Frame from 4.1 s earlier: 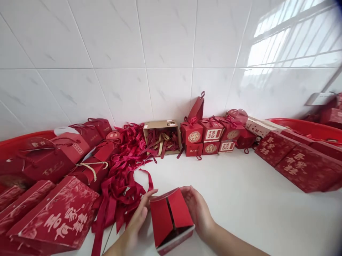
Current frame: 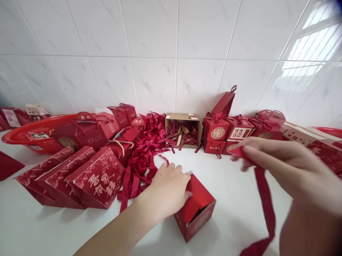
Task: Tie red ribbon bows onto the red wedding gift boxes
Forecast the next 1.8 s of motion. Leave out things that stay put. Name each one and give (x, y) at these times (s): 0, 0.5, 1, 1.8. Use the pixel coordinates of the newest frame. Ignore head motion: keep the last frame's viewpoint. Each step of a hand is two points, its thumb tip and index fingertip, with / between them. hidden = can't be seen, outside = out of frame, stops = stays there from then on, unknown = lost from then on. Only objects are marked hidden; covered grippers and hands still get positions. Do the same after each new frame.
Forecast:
red gift box with gold emblem: (194, 208) (181, 185) (181, 181) (188, 188)
long red satin ribbon: (267, 205) (240, 216) (247, 219) (246, 218)
left hand: (190, 191)/(189, 183) (181, 169)/(172, 173) (183, 162)/(178, 159) (193, 169)/(193, 178)
right hand: (232, 154)/(236, 166) (213, 168)/(223, 181) (203, 171)/(211, 184) (200, 173)/(208, 188)

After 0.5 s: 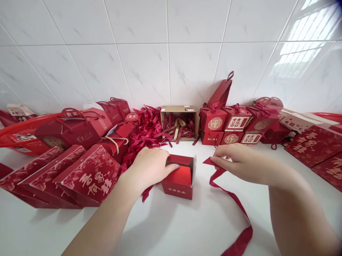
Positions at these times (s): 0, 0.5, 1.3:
red gift box with gold emblem: (178, 178) (179, 175) (185, 181)
long red satin ribbon: (239, 205) (246, 207) (245, 207)
left hand: (177, 162)/(168, 167) (180, 155)/(174, 152) (190, 162)/(190, 170)
right hand: (210, 159)/(220, 172) (200, 163)/(209, 176) (197, 165)/(206, 179)

